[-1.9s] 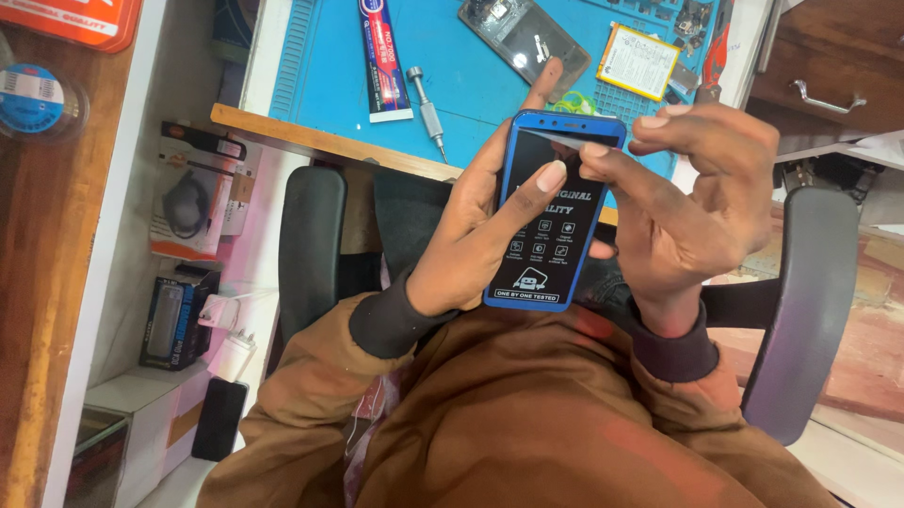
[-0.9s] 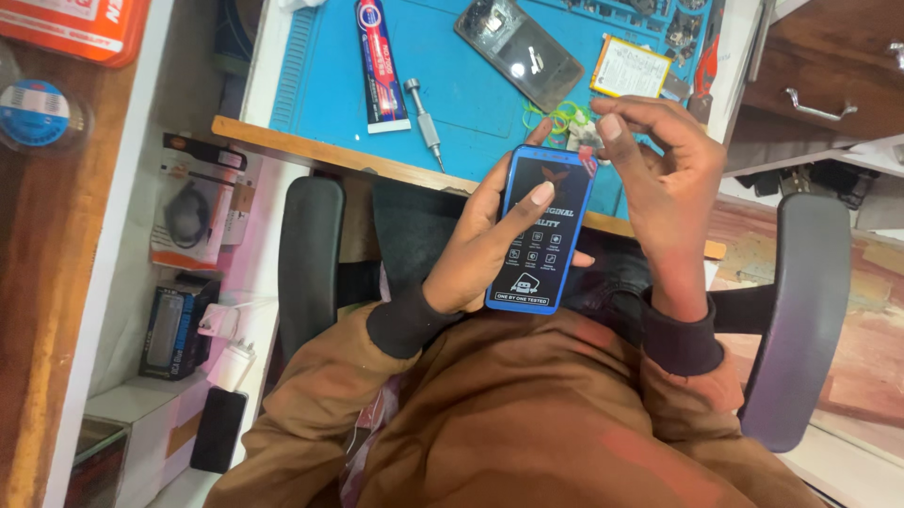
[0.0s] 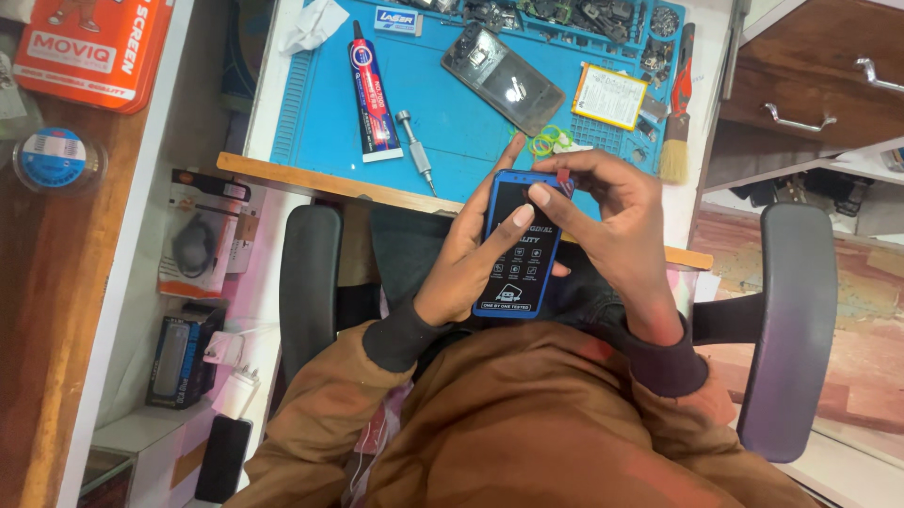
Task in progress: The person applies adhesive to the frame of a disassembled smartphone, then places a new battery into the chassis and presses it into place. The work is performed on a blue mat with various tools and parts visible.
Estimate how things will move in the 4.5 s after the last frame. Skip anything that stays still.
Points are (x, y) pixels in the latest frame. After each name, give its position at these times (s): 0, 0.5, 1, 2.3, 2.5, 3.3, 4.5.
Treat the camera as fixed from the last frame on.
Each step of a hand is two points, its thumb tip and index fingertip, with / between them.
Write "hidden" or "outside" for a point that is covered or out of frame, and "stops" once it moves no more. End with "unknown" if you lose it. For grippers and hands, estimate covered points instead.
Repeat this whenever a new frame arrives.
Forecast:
blue smartphone with open back: (520, 246) (515, 244) (517, 243) (531, 256) (526, 261) (524, 278) (531, 273)
left hand: (527, 208)/(519, 138) (520, 206)/(517, 138) (513, 201)/(520, 141) (546, 233)/(551, 179) (537, 231)/(547, 170) (515, 225)/(545, 198) (508, 240)/(552, 178)
right hand: (538, 193)/(543, 167) (553, 200)/(555, 191) (540, 215)/(544, 202) (553, 206)/(555, 183) (557, 205)/(552, 184) (575, 234)/(555, 194) (599, 199)/(578, 199)

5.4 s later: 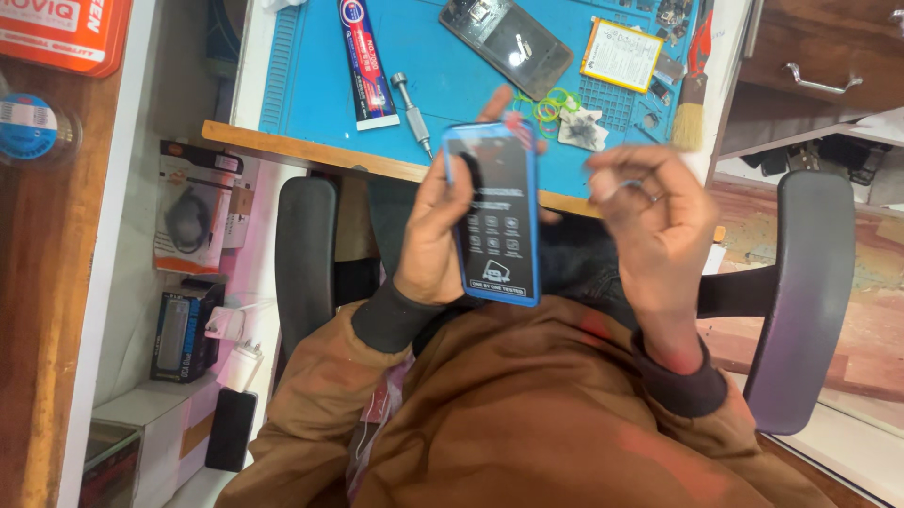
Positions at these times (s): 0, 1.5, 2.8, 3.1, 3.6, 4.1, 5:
blue smartphone with open back: (493, 213) (439, 174) (503, 195) (509, 201) (514, 211) (502, 209) (502, 211)
left hand: (453, 163)/(500, 104) (374, 143)/(429, 79) (449, 158)/(515, 121) (470, 167)/(518, 145) (465, 175)/(528, 147) (457, 167)/(511, 114) (461, 173)/(506, 122)
right hand: (597, 167)/(598, 154) (485, 269)/(493, 227) (499, 226)/(552, 105) (500, 212)/(555, 105) (501, 196)/(559, 103) (509, 191)/(512, 168) (505, 187)/(513, 171)

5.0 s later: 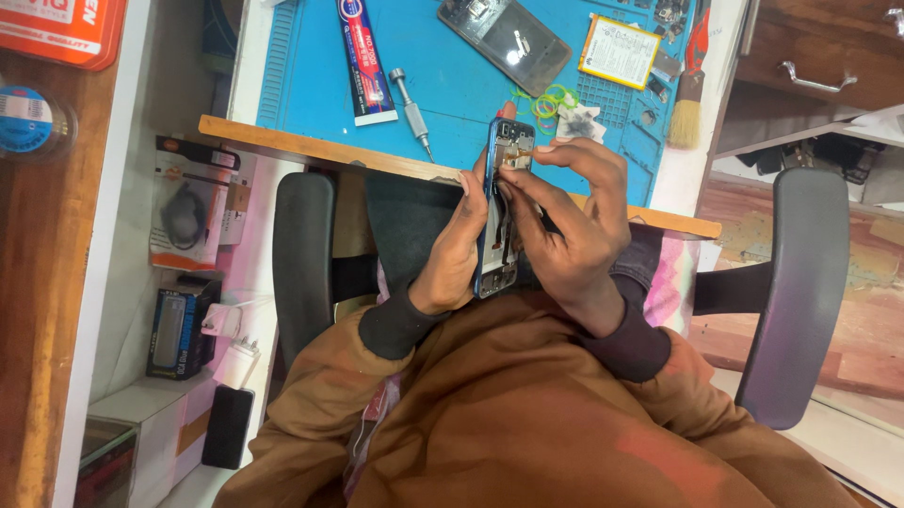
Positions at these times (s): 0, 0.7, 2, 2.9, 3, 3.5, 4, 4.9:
blue smartphone with open back: (501, 209) (498, 204) (496, 200) (509, 201) (512, 201) (523, 207) (498, 178) (476, 170)
yellow-edged phone battery: (619, 52) (619, 52) (619, 52) (619, 52) (619, 52) (619, 52) (618, 56) (661, 36)
left hand: (460, 169)/(506, 119) (463, 176)/(499, 115) (472, 204)/(487, 107) (460, 165)/(503, 139) (459, 167)/(498, 140) (515, 224)/(513, 140) (492, 175)/(490, 118) (455, 150)/(463, 136)
right hand: (505, 185)/(513, 168) (507, 190)/(503, 183) (521, 189)/(514, 186) (492, 218)/(535, 98) (492, 216)/(523, 107) (504, 194)/(525, 113) (617, 76)/(615, 29) (664, 26)/(698, 25)

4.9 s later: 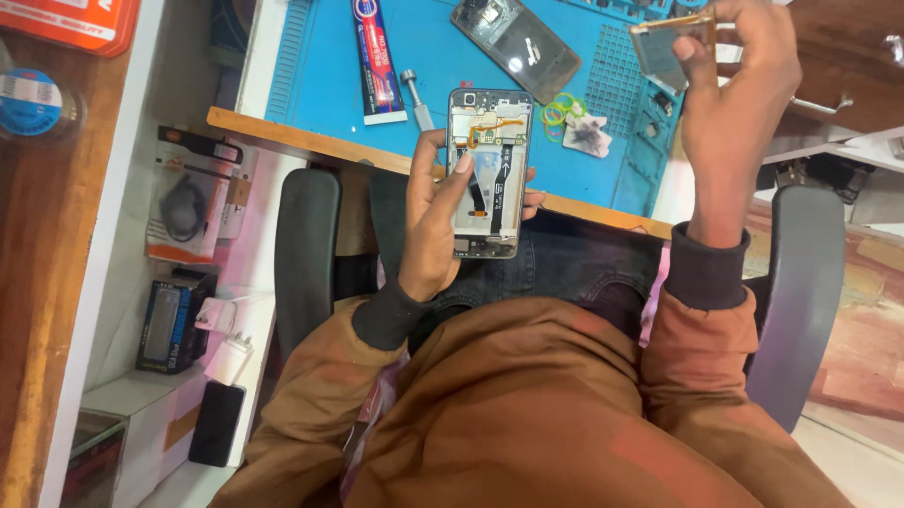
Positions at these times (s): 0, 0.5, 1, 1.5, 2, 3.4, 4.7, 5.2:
blue smartphone with open back: (486, 174) (495, 176) (500, 180) (523, 197) (522, 190) (535, 207) (538, 213) (509, 186)
yellow-edged phone battery: (674, 49) (691, 58) (704, 59) (705, 67) (712, 98) (599, 170) (594, 177) (617, 160)
left hand: (466, 153)/(474, 140) (503, 197)/(491, 121) (493, 181)/(505, 134) (503, 178)/(531, 156) (524, 208)/(527, 138) (531, 229)/(531, 158) (524, 228)/(518, 168) (503, 190)/(513, 146)
right hand: (675, 40)/(708, 40) (709, 39)/(713, 43) (733, 50)/(727, 23) (694, 67)/(697, 40) (672, 111)/(734, 28) (513, 204)/(560, 114) (519, 203)/(548, 130) (577, 165)/(629, 103)

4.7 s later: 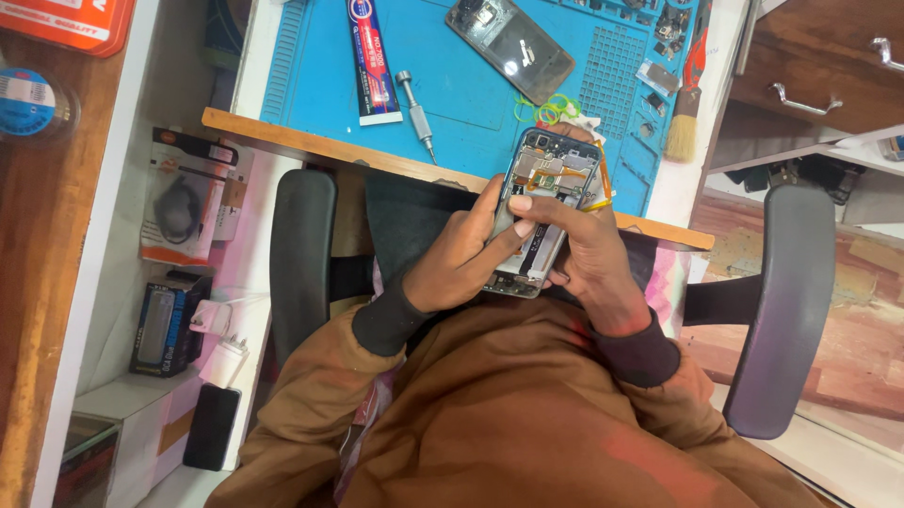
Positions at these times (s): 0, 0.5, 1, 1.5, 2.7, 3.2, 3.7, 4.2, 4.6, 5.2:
blue smartphone with open back: (540, 213) (510, 186) (499, 180) (488, 182) (477, 172) (478, 173) (477, 172) (494, 174) (495, 179) (502, 184)
yellow-edged phone battery: (597, 178) (621, 161) (528, 215) (555, 171) (530, 196) (515, 242) (526, 207) (505, 202) (500, 197) (508, 202)
left hand: (525, 229)/(519, 168) (505, 190)/(515, 146) (484, 187)/(479, 139) (484, 188)/(452, 108) (499, 193)/(507, 198) (510, 213)/(519, 224) (445, 185)/(419, 111) (450, 195)/(438, 115) (497, 210)/(440, 112) (515, 207)/(451, 121)
right hand: (520, 204)/(550, 131) (579, 165)/(631, 104) (533, 224)/(544, 186) (592, 181)/(580, 151) (595, 166)/(575, 157) (513, 236)/(502, 218) (532, 213)/(525, 201) (518, 204)/(516, 185) (515, 199)/(537, 191) (537, 155)/(538, 134)

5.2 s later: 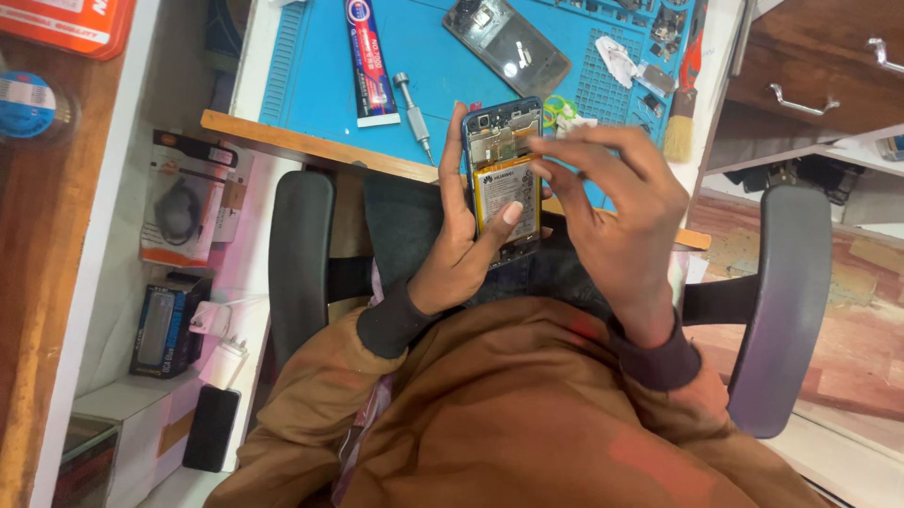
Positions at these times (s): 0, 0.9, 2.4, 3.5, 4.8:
blue smartphone with open back: (503, 183) (509, 186) (499, 180) (552, 152) (540, 148)
yellow-edged phone battery: (508, 202) (509, 205) (494, 203) (552, 165) (542, 161)
left hand: (515, 207)/(452, 121) (519, 204)/(465, 110) (507, 246)/(477, 107) (552, 206)/(537, 80) (542, 205)/(524, 73)
right hand: (538, 155)/(539, 133) (529, 202)/(524, 146) (498, 174)/(508, 152) (559, 119)/(569, 100) (543, 116)/(551, 101)

